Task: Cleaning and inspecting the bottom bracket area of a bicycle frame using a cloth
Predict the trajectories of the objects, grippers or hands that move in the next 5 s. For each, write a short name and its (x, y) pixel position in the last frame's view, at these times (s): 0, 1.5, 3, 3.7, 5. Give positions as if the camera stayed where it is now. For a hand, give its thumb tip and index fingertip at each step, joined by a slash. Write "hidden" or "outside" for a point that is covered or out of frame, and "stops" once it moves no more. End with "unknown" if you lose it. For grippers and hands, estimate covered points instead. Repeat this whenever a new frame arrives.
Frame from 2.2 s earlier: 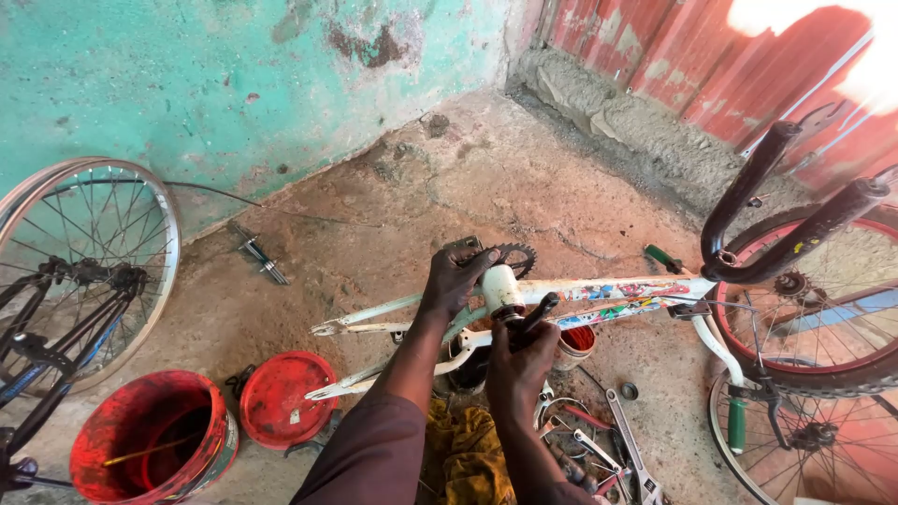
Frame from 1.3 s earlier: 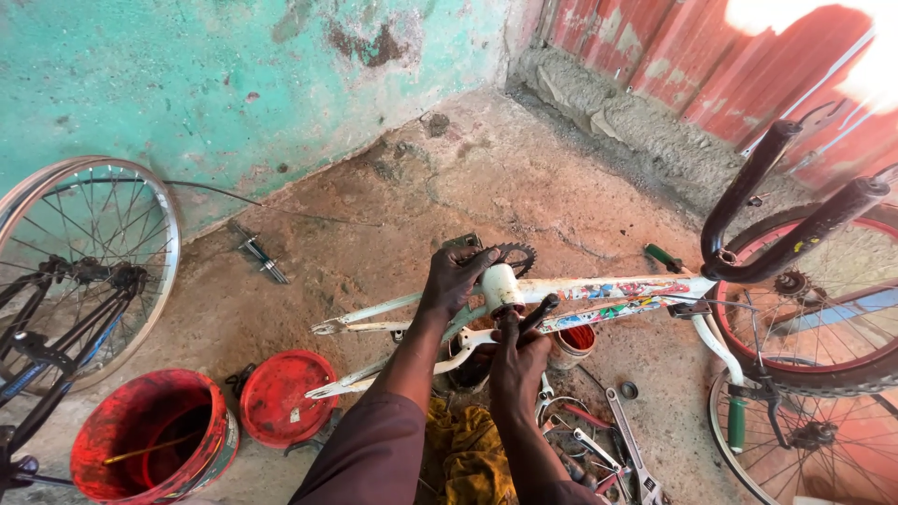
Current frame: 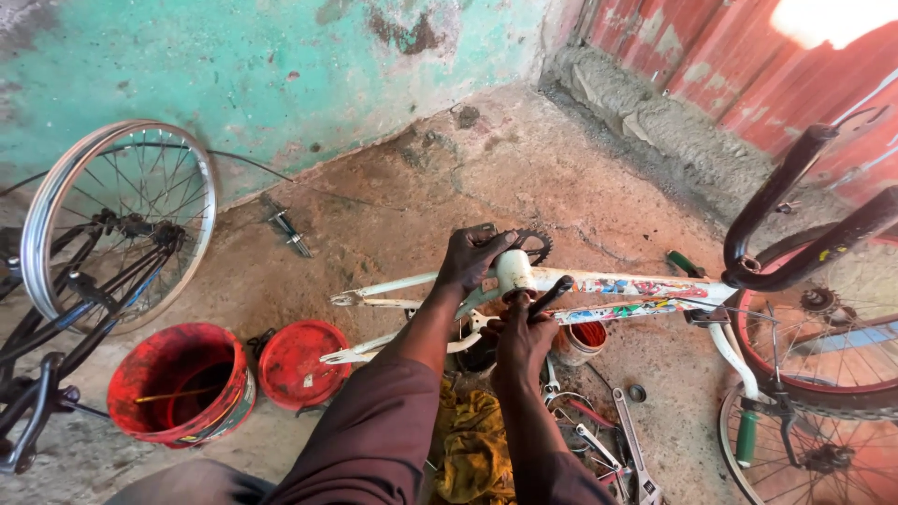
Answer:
left hand: (513, 235)/(511, 243) (504, 238)/(496, 256) (507, 238)/(499, 252) (505, 232)/(503, 239) (512, 238)/(508, 239)
right hand: (527, 296)/(528, 314) (518, 294)/(518, 310) (513, 295)/(518, 311) (487, 297)/(525, 302) (500, 298)/(521, 300)

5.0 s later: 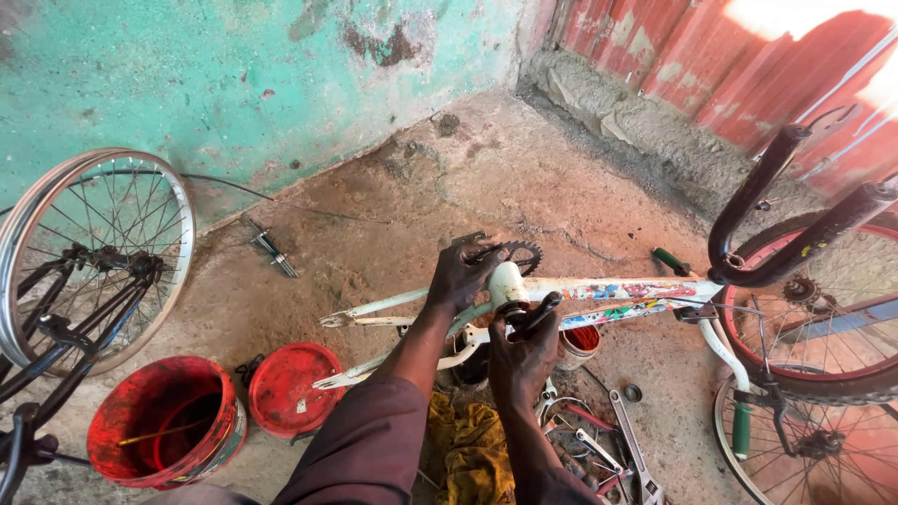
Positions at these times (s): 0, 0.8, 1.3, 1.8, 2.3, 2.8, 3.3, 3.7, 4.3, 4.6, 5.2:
left hand: (509, 253)/(504, 253) (506, 253)/(482, 281) (504, 251)/(491, 273) (504, 253)/(494, 265) (503, 252)/(484, 275) (503, 250)/(484, 273) (504, 249)/(490, 270) (504, 249)/(490, 270) (504, 248)/(495, 264) (504, 250)/(495, 265) (505, 249)/(487, 274)
right hand: (501, 314)/(522, 314) (509, 309)/(520, 327) (487, 347)/(509, 331) (482, 359)/(511, 324) (461, 340)/(526, 309) (470, 352)/(505, 319) (463, 347)/(498, 318) (463, 356)/(506, 320) (469, 355)/(508, 321) (469, 358)/(508, 320) (482, 356)/(521, 328)

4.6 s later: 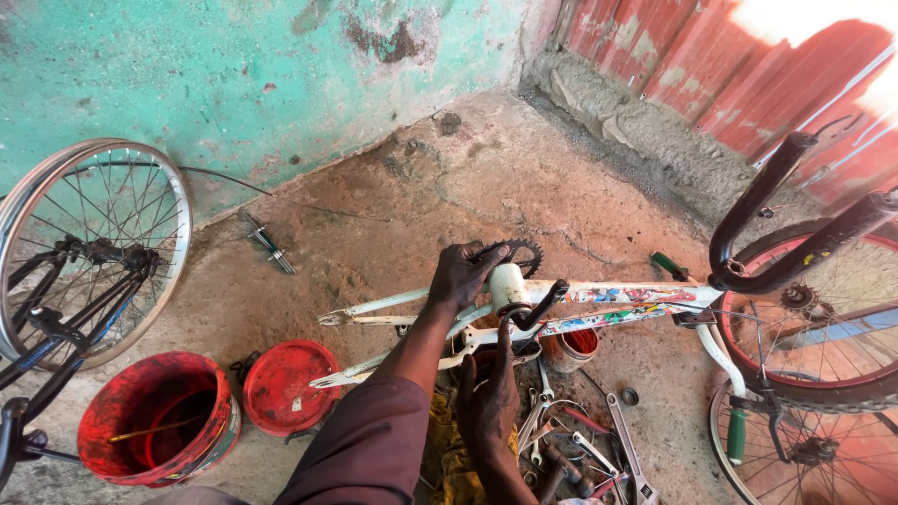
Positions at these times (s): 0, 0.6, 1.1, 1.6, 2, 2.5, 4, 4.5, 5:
right hand: (469, 360)/(509, 322) (482, 358)/(522, 330) (464, 336)/(525, 305) (474, 356)/(505, 327) (467, 358)/(511, 327) (466, 359)/(518, 326) (467, 341)/(527, 310) (477, 362)/(511, 328) (466, 359)/(513, 327)

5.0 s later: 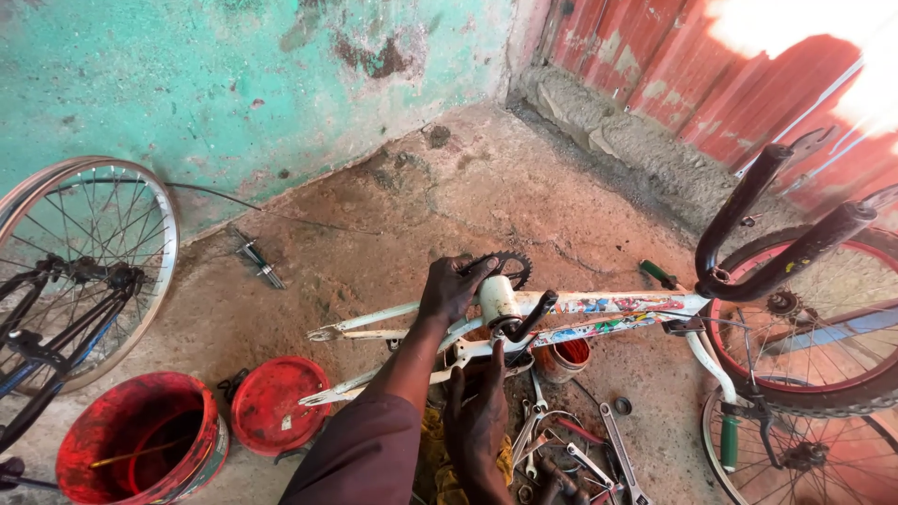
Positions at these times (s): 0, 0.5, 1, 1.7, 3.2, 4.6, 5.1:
left hand: (494, 264)/(487, 276) (494, 264)/(483, 281) (493, 264)/(488, 271) (491, 265)/(484, 271) (497, 265)/(479, 284) (492, 265)/(488, 267) (494, 265)/(474, 263)

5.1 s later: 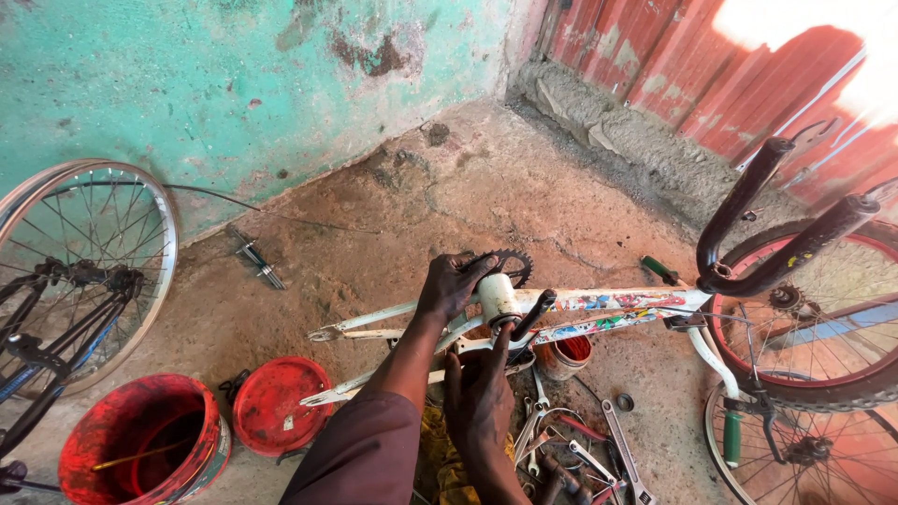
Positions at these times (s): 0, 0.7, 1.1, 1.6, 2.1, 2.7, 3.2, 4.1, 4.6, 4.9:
right hand: (452, 358)/(516, 326) (465, 372)/(508, 336) (452, 353)/(515, 320) (454, 372)/(500, 339) (450, 343)/(510, 314) (455, 374)/(497, 339) (443, 370)/(500, 337) (453, 366)/(506, 327) (453, 377)/(492, 342) (460, 374)/(485, 343)

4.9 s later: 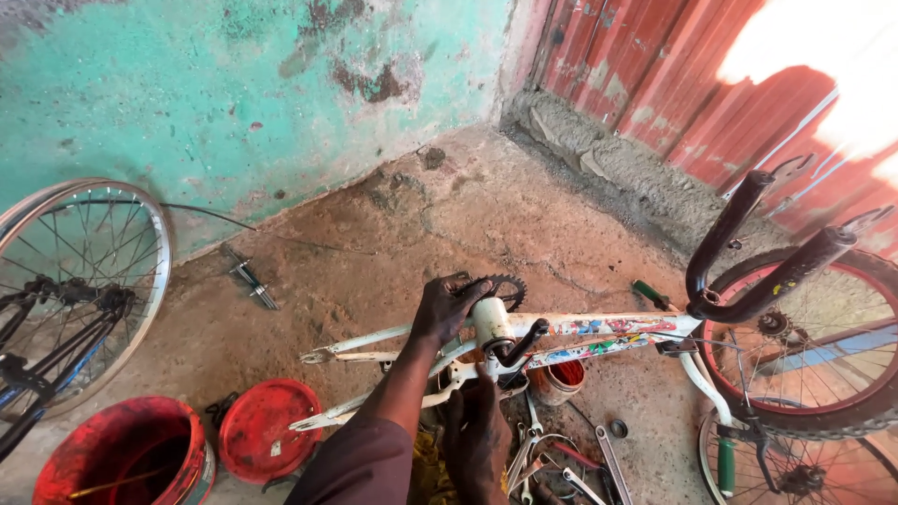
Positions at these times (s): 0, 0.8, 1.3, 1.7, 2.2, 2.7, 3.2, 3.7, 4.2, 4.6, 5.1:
right hand: (455, 397)/(480, 366) (446, 402)/(492, 370) (447, 367)/(517, 335) (451, 399)/(498, 359) (451, 383)/(504, 351) (461, 358)/(486, 335) (444, 400)/(469, 369) (448, 391)/(498, 350) (434, 390)/(493, 353) (456, 356)/(486, 331) (450, 408)/(496, 373)

